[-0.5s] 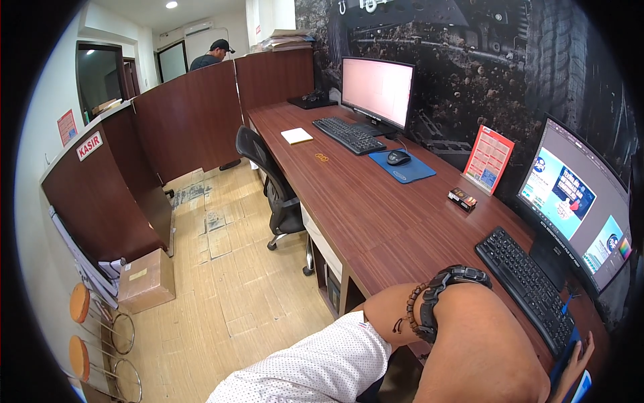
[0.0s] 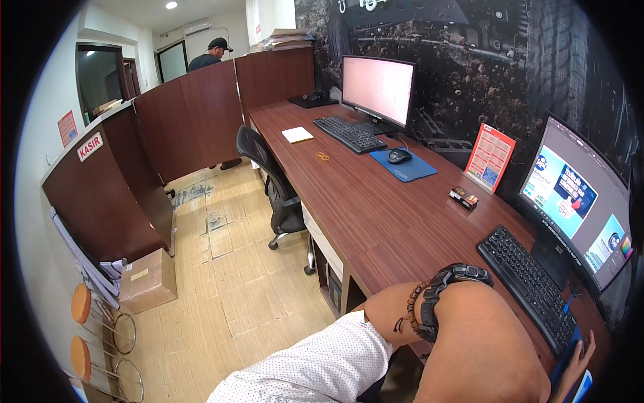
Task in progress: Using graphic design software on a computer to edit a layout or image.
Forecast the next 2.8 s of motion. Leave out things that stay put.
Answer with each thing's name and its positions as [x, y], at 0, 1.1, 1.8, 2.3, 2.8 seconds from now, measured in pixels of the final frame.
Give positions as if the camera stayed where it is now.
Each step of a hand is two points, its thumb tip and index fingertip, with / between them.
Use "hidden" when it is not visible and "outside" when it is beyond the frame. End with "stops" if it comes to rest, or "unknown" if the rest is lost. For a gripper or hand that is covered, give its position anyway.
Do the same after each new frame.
left hand: outside outside outside outside [572, 348]/[610, 311]

